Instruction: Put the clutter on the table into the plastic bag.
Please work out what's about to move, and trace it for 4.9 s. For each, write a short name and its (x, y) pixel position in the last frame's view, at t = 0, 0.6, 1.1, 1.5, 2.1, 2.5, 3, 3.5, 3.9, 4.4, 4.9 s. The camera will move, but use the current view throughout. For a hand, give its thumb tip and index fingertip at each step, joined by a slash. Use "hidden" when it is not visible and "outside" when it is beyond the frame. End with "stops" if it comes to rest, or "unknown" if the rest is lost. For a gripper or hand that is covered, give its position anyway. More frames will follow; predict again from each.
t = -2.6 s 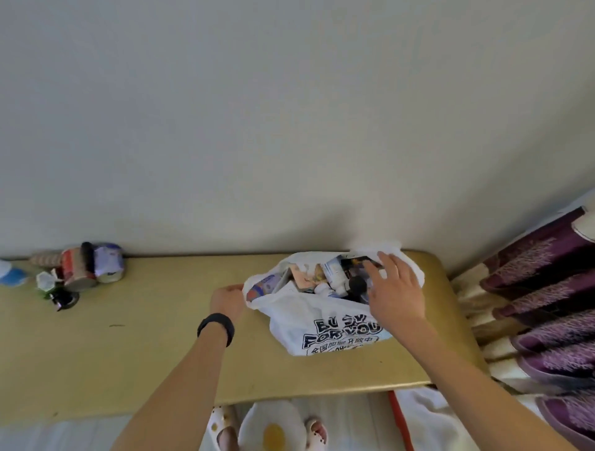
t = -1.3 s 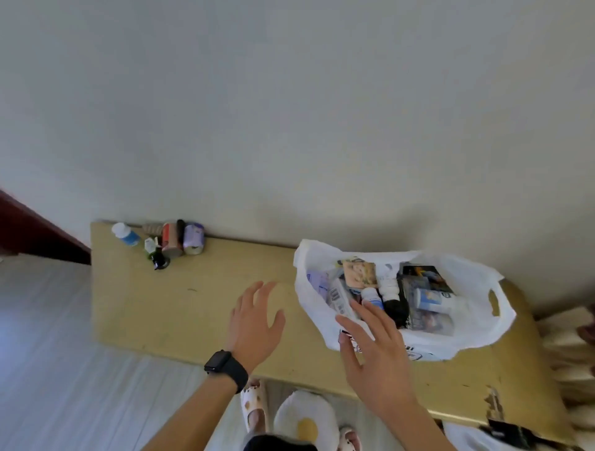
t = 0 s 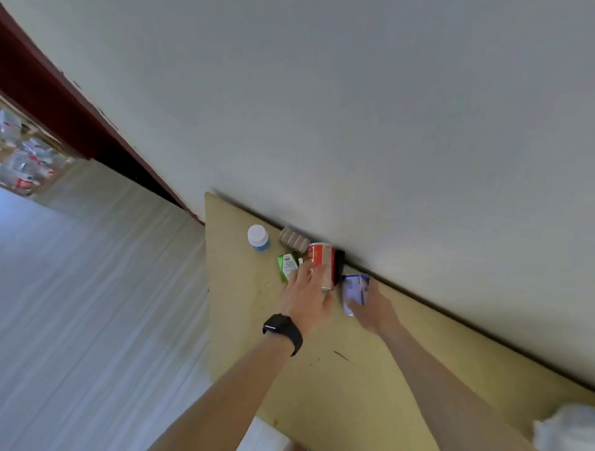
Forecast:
white printed plastic bag: (567, 431) (567, 431) (567, 431) (567, 431) (567, 431) (567, 431) (567, 431) (567, 431) outside outside outside
purple can: (354, 294) (415, 383) (414, 383) (412, 383) outside outside outside outside stops
small black tube: (338, 266) (338, 266) (338, 266) (359, 290) (354, 435) outside outside outside outside outside outside
left hand: (329, 291)/(324, 265) (364, 301)/(362, 292) (365, 321)/(365, 303) (353, 315)/(356, 305) outside/(348, 444) outside outside outside outside outside outside
right hand: (350, 299)/(368, 284) (403, 390)/(431, 372) (402, 393)/(431, 372) (402, 392)/(431, 371) outside outside outside outside outside outside outside

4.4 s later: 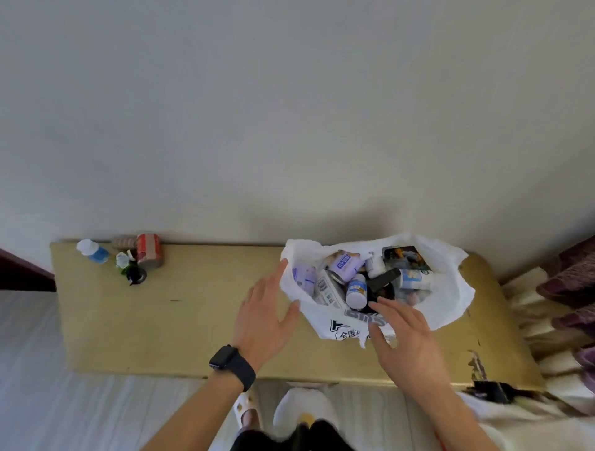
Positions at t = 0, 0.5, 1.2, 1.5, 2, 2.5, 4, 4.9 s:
red can: (149, 251) (149, 251) (149, 249) (164, 263) (199, 297) (230, 337) (429, 405) (372, 266)
metal trinket with dark tag: (138, 274) (138, 274) (138, 274) (138, 274) (146, 260) (224, 287) hidden hidden
left hand: (296, 300)/(284, 259) (173, 365)/(177, 344) (107, 336)/(109, 306) (111, 296)/(107, 284) (139, 256)/(141, 255) (192, 287)/(195, 278) (387, 269)/(386, 254) (330, 318)/(341, 311)
right hand: (373, 325)/(373, 303) (206, 346)/(202, 344) (130, 251)/(157, 243) (141, 268)/(169, 259) (177, 304)/(203, 300) (210, 343)/(220, 342) (429, 431)/(425, 403) (408, 286)/(434, 273)

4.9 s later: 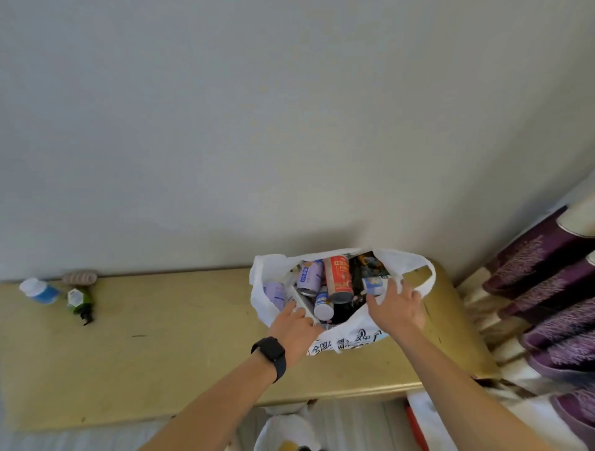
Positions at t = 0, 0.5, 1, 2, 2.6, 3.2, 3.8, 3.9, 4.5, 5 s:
green pump bottle: (80, 302) (80, 302) (80, 302) (115, 310) (153, 318) (246, 380) (303, 301) (300, 308) stops
brown ribbed roll: (80, 278) (80, 278) (80, 278) (80, 278) (95, 304) (183, 368) (276, 337) (274, 337) (323, 326) (310, 296)
left hand: (301, 331)/(312, 323) (263, 327)/(261, 297) (131, 412)/(132, 393) (59, 346)/(60, 325) (96, 301)/(95, 300) (188, 361)/(183, 356) (279, 340)/(266, 329) (278, 339)/(264, 325) (306, 337)/(289, 304) (283, 256)/(280, 268)
right hand: (370, 292)/(392, 278) (357, 326)/(360, 304) (183, 390)/(179, 382) (96, 323)/(106, 301) (144, 330)/(147, 307) (248, 374)/(237, 376) (305, 307)/(307, 290) (321, 311)/(313, 295) (322, 324)/(319, 316) (322, 303)/(316, 288)

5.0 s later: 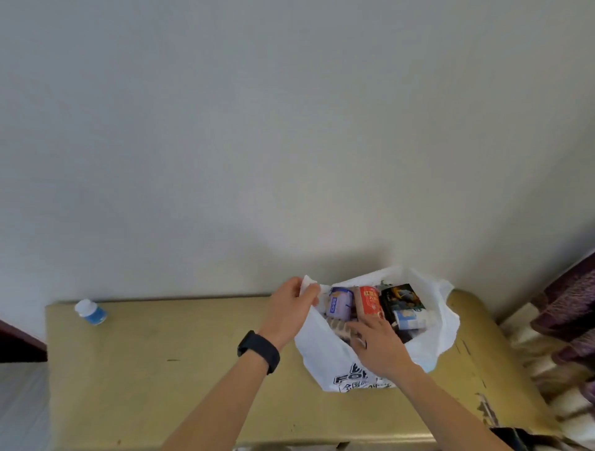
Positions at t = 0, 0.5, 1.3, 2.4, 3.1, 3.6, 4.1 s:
white printed plastic bag: (374, 330) (373, 329) (373, 329) (373, 329) (399, 341) (368, 342) (357, 335)
brown ribbed roll: (341, 328) (329, 338) stops
blue bottle with white cap: (91, 312) (91, 312) (91, 312) (139, 338) (310, 315) (396, 304) (390, 310)
left hand: (316, 287)/(313, 299) (303, 321)/(292, 304) (126, 424)/(126, 406) (133, 328)/(133, 331) (296, 280)/(297, 273) (318, 283)/(317, 295) (308, 284)/(313, 289)
right hand: (354, 336)/(347, 320) (361, 356)/(357, 335) (175, 390)/(172, 380) (135, 346)/(157, 328) (310, 328)/(310, 324) (403, 313)/(404, 306) (425, 303)/(423, 303)

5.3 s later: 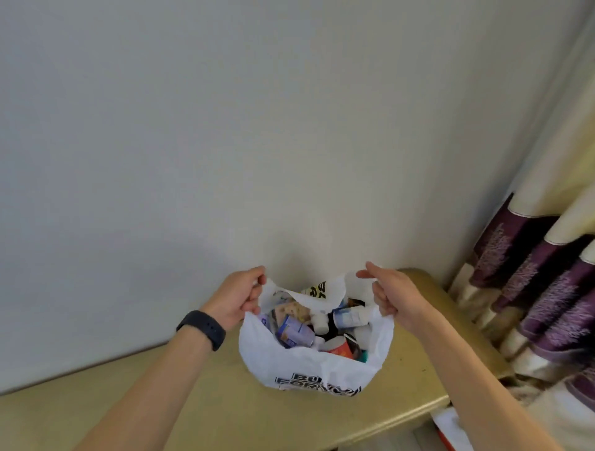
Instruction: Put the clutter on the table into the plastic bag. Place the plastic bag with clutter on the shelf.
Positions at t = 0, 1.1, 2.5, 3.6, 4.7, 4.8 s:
white printed plastic bag: (316, 339) (316, 346) outside outside outside outside
left hand: (265, 268)/(264, 281) (233, 379)/(244, 398) unknown
right hand: (368, 263)/(360, 276) (379, 317)/(379, 347) unknown

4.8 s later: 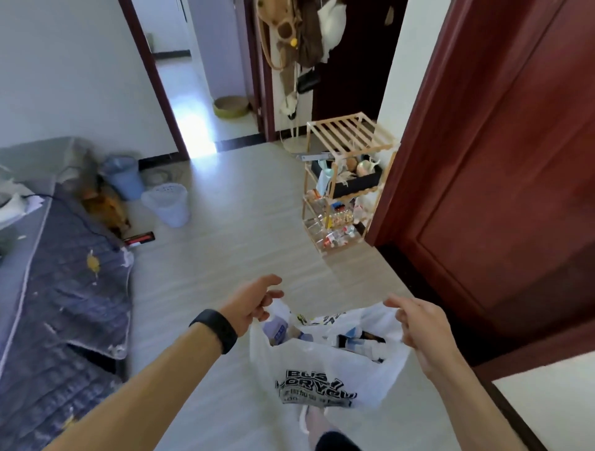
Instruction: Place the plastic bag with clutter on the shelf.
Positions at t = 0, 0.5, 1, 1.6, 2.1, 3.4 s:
white printed plastic bag: (327, 358) (282, 220) (251, 112) (307, 37) (340, 51) (348, 104)
left hand: (279, 280)/(281, 287) (247, 187)/(249, 190) (262, 68)/(263, 72) outside (370, 10)/(368, 21) (356, 95)/(367, 95)
right hand: (387, 298)/(384, 306) (316, 186)/(314, 193) (295, 79)/(290, 87) outside/(338, 5) (383, 27)/(379, 32) (365, 101)/(370, 114)

